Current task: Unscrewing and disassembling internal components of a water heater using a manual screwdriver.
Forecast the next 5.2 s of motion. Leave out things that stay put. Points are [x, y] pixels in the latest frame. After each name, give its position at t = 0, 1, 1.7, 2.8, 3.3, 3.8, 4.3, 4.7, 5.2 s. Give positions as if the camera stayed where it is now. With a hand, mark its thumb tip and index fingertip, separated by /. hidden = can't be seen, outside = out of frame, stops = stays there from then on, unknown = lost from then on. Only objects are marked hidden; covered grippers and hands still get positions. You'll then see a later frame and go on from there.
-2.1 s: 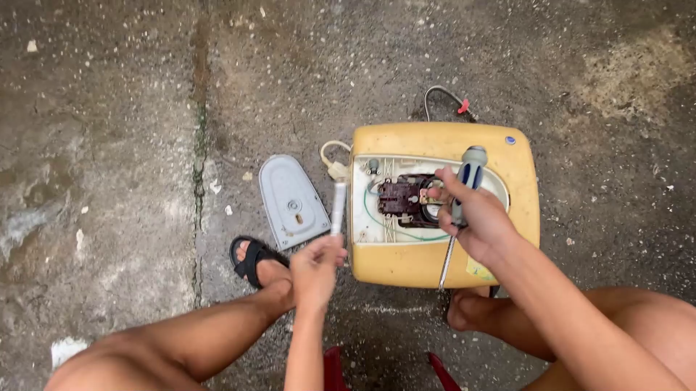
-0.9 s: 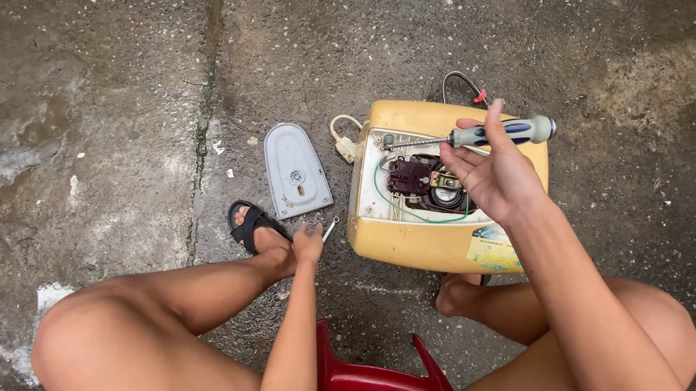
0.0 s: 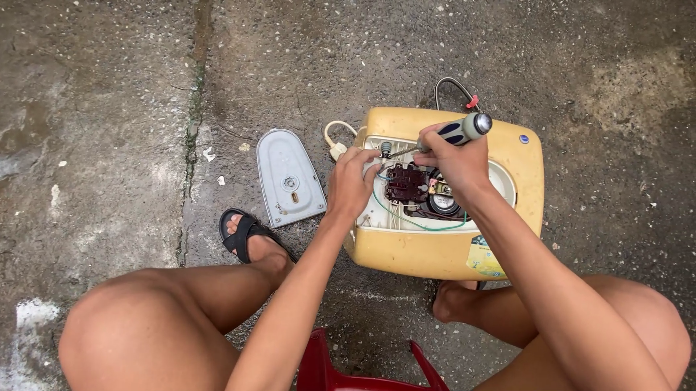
gray and blue screwdriver: [437, 139] [419, 118] [404, 141] [410, 140] [406, 137] [414, 136] [400, 139] hidden hidden
left hand: [377, 166]/[379, 155] [396, 158]/[394, 153] [400, 157]/[394, 152] [400, 161]/[392, 142] [401, 158]/[397, 145] [400, 160]/[393, 144] [399, 160]/[393, 143] [398, 162]/[393, 145] [398, 157]/[396, 150]
right hand: [424, 140]/[423, 137] [402, 129]/[411, 130] [404, 114]/[428, 103] [409, 145]/[415, 117] [392, 115]/[433, 119] [411, 134]/[428, 119] [412, 146]/[403, 136] [430, 143]/[379, 161] [370, 118]/[401, 106]

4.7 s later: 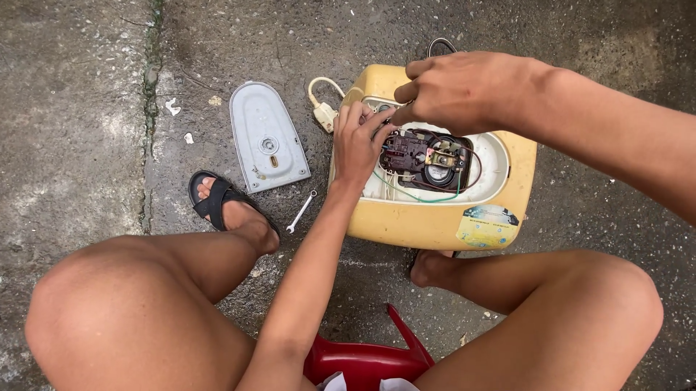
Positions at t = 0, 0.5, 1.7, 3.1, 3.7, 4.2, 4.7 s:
right hand: [441, 109]/[383, 126] [382, 75]/[413, 63] [401, 119]/[403, 90] [397, 102]/[400, 66] [411, 134]/[384, 73] [407, 98]/[424, 71] [382, 118]/[386, 50]

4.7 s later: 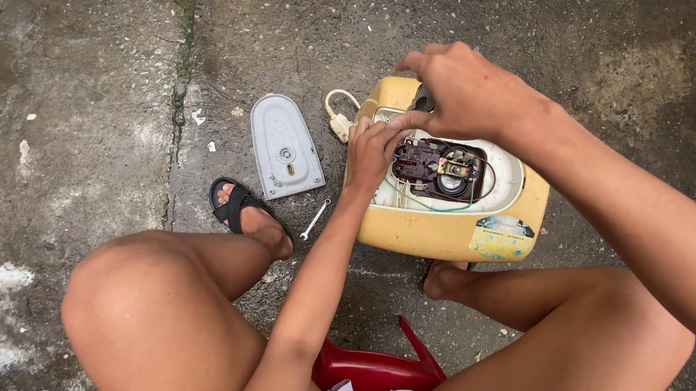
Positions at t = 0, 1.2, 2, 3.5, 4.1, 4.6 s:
right hand: [394, 128]/[399, 64] [428, 106]/[425, 53] [428, 106]/[419, 60] [434, 108]/[429, 75] [419, 91]/[436, 87] [382, 116]/[434, 78]

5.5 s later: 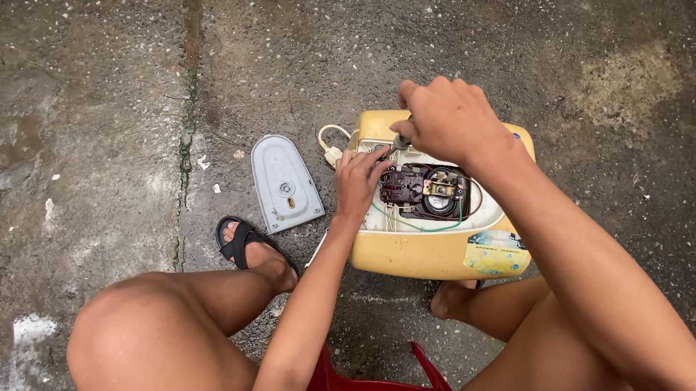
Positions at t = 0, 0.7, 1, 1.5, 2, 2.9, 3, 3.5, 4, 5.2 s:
right hand: [401, 126]/[408, 106] [381, 115]/[403, 98] [401, 148]/[379, 114] [394, 121]/[403, 95] [379, 95]/[421, 93] [399, 109]/[385, 83] [402, 109]/[407, 74] [396, 136]/[399, 115] [399, 107]/[410, 56] [403, 127]/[397, 73]

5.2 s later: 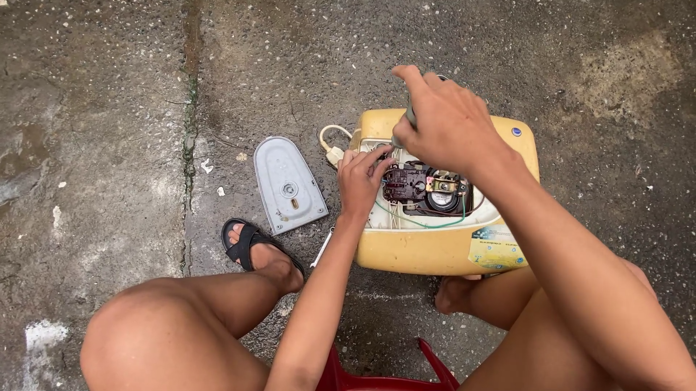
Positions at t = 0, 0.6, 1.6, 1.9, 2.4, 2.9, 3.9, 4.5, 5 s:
right hand: [406, 124]/[398, 70] [402, 123]/[404, 70] [377, 113]/[404, 72] [403, 135]/[404, 100] [384, 99]/[389, 79] [397, 121]/[413, 87] [378, 99]/[417, 77] [367, 125]/[401, 106] [407, 136]/[390, 96]

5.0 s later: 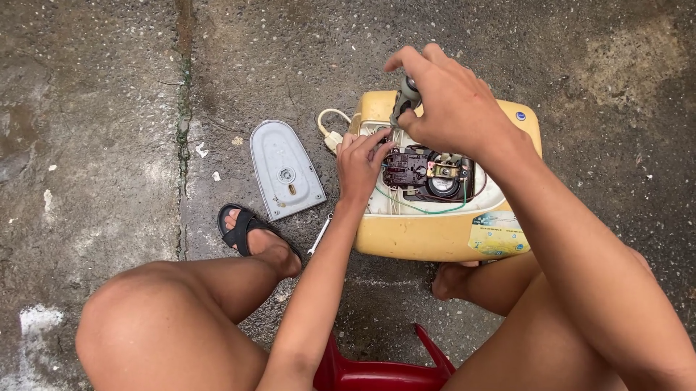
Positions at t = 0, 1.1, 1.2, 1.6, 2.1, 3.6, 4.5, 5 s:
right hand: [409, 117]/[392, 74] [377, 108]/[406, 76] [386, 77]/[437, 83] [410, 128]/[382, 88] [407, 108]/[402, 70] [377, 85]/[413, 29] [397, 91]/[430, 62] [380, 125]/[406, 54]

